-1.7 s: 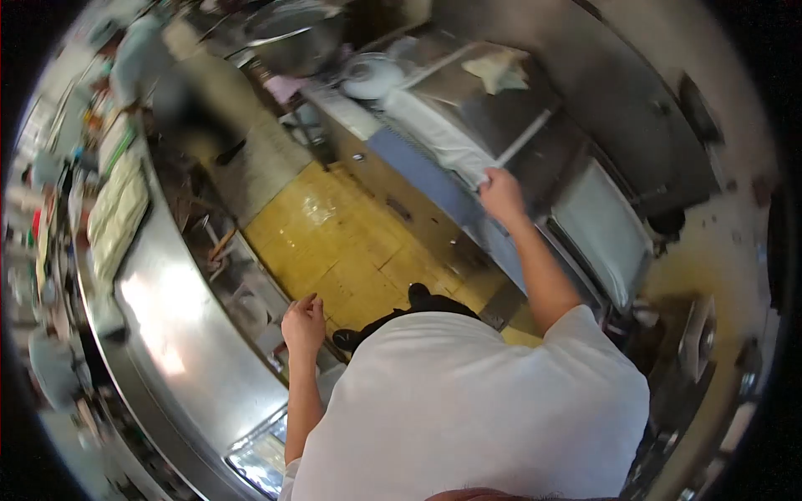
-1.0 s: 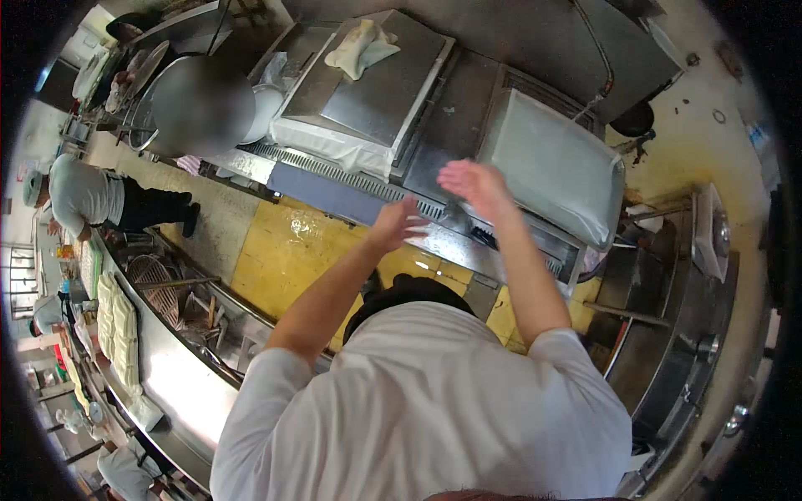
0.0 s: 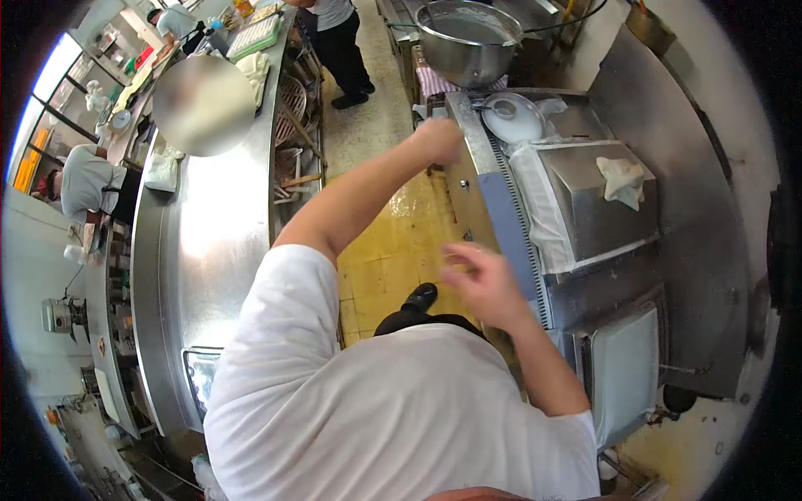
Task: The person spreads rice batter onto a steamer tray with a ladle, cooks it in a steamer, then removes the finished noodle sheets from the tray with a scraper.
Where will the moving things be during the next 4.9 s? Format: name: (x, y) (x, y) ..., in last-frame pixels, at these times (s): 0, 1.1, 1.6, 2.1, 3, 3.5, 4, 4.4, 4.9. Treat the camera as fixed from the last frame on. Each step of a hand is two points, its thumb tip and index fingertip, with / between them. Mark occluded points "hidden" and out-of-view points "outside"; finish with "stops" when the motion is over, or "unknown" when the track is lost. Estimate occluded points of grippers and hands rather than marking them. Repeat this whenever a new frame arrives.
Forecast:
long-handled metal ladle: hidden hidden hidden hidden hidden (423, 6) (423, 6) outside (469, 17)
left hand: (454, 163)/(449, 146) (418, 117)/(422, 108) (452, 100)/(453, 90) (458, 130)/(460, 123) (373, 206)/(369, 197) (331, 196)/(329, 197) (357, 85)/(356, 85) (379, 46)/(379, 47) (405, 14)/(407, 9)
right hand: (447, 274)/(446, 243) (292, 315)/(271, 285) (285, 313)/(276, 306) (387, 335)/(349, 275) (404, 228)/(393, 214) (391, 125)/(389, 120) (411, 4)/(413, 5) outside outside

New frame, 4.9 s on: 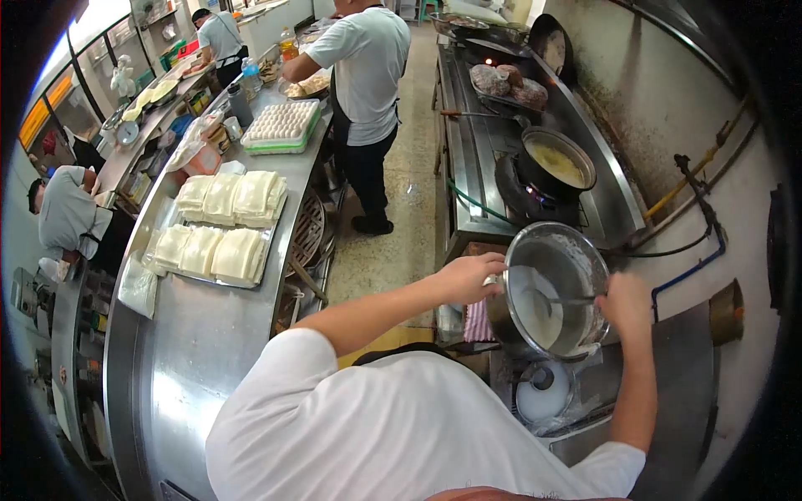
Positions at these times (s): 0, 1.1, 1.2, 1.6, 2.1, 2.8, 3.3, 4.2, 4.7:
long-handled metal ladle: (571, 301) (553, 331) (558, 343) (549, 323) (552, 344) (547, 341) (566, 341) (539, 333) (548, 344)
left hand: (500, 289)/(505, 272) (509, 304)/(507, 290) stops
right hand: (602, 299)/(615, 292) (564, 369)/(571, 371) (576, 370)/(584, 372) (566, 371)/(568, 370) (584, 374)/(591, 374) (573, 371)/(580, 369) (585, 372)/(593, 371) (557, 367)/(564, 367) (575, 369)/(581, 366)

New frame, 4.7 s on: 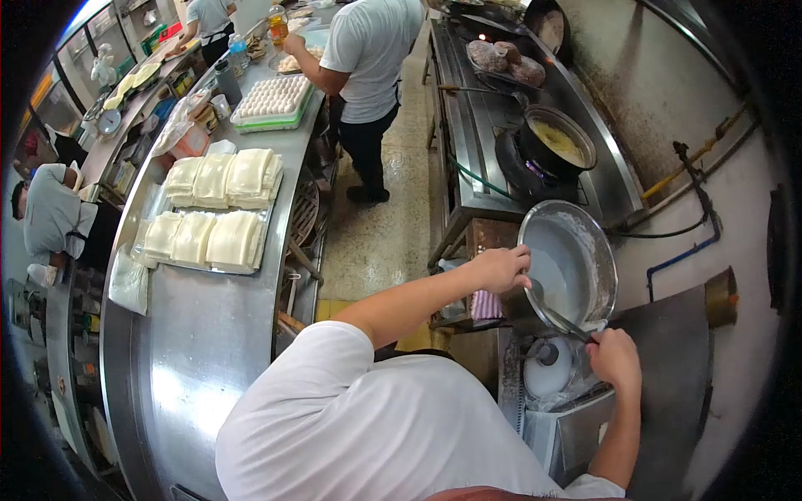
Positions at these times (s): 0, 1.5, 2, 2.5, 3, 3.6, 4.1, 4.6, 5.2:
long-handled metal ladle: (560, 322) (571, 304) (559, 299) (560, 304) (571, 317) (572, 325) (571, 312) (573, 313) (572, 326)
left hand: (530, 284)/(524, 269) (527, 283)/(524, 268) (529, 283)/(525, 267) (530, 283)/(525, 268) (535, 302)/(532, 288) stops
right hand: (591, 346)/(596, 343) (588, 347)/(588, 345) (579, 342)/(584, 343) (582, 341)/(585, 343) (597, 349)/(600, 350) (604, 347)/(604, 344) (593, 362)/(590, 356) (565, 383)/(577, 371) (581, 345)/(587, 339)

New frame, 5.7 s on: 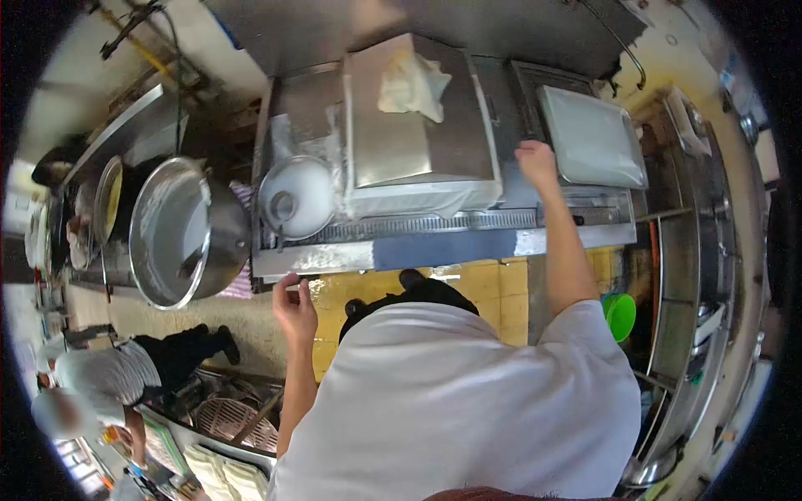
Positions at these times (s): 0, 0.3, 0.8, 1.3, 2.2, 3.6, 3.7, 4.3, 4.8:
peaked steel steamer lid: (416, 115) (416, 115) (407, 120) (408, 110) (186, 262) (330, 496) (328, 499) (317, 494) (317, 494)
crumpled cream towel: (414, 85) (414, 85) (407, 88) (406, 82) (77, 318) outside stops
left hand: (304, 282)/(295, 277) (358, 252)/(352, 244) (360, 279)/(353, 270) (338, 343)/(328, 337) (327, 439)/(319, 437) (421, 494)/(421, 494) (414, 498)/(413, 498) (360, 492)/(356, 491) (362, 413)/(357, 408)
right hand: (519, 150)/(523, 145) (561, 165)/(563, 166) (422, 68)/(435, 76) (408, 78)/(424, 75) (62, 402)/(40, 290) outside outside (307, 395)/(308, 389) (414, 348)/(416, 339)

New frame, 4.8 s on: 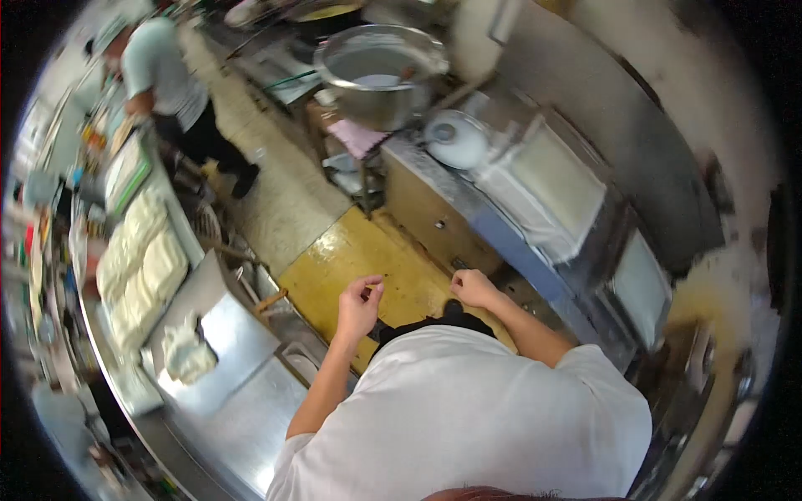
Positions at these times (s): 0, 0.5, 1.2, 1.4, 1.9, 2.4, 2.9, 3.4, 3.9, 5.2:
white steaming cloth with rice noodle sheet: (546, 185) (546, 185) (546, 185) (546, 185) (546, 185) (546, 185) (541, 190) (560, 173) (588, 195) (252, 496)
left hand: (380, 287)/(378, 280) (506, 302)/(508, 289) (526, 297)/(529, 274) (527, 294)/(528, 270) (532, 267)/(524, 259) (532, 140)/(526, 138) (538, 114)/(534, 113) (541, 100)/(542, 99) (497, 130)/(498, 130) outside
right hand: (453, 288)/(456, 285) (522, 301)/(522, 291) (606, 383)/(618, 376) (628, 379)/(634, 379) (641, 278)/(636, 276) (636, 213)/(634, 213) (603, 187)/(605, 188) (622, 193)/(622, 193) (659, 194)/(660, 193) (128, 468)/(123, 461)

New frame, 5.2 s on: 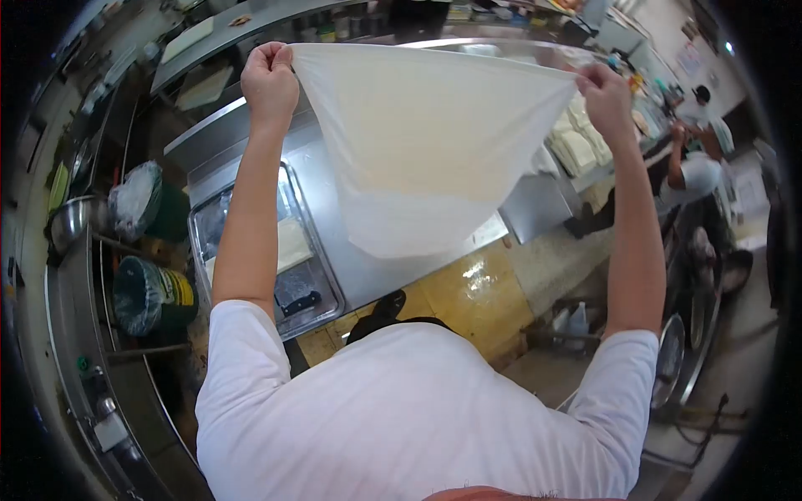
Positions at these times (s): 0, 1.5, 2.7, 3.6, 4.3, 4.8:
white steaming cloth with rice noodle sheet: (420, 140) (390, 185) (386, 192) (394, 205) (387, 195) (387, 197)
left hand: (286, 47)/(286, 51) (377, 181)/(367, 169) (309, 148)/(301, 144) (337, 197)/(337, 188) (332, 200)/(330, 193) (323, 178)/(317, 168)
right hand: (580, 76)/(581, 75) (429, 162)/(431, 151) (410, 112)/(408, 107) (407, 165)/(393, 154) (352, 155)/(348, 119) (330, 134)/(341, 107)

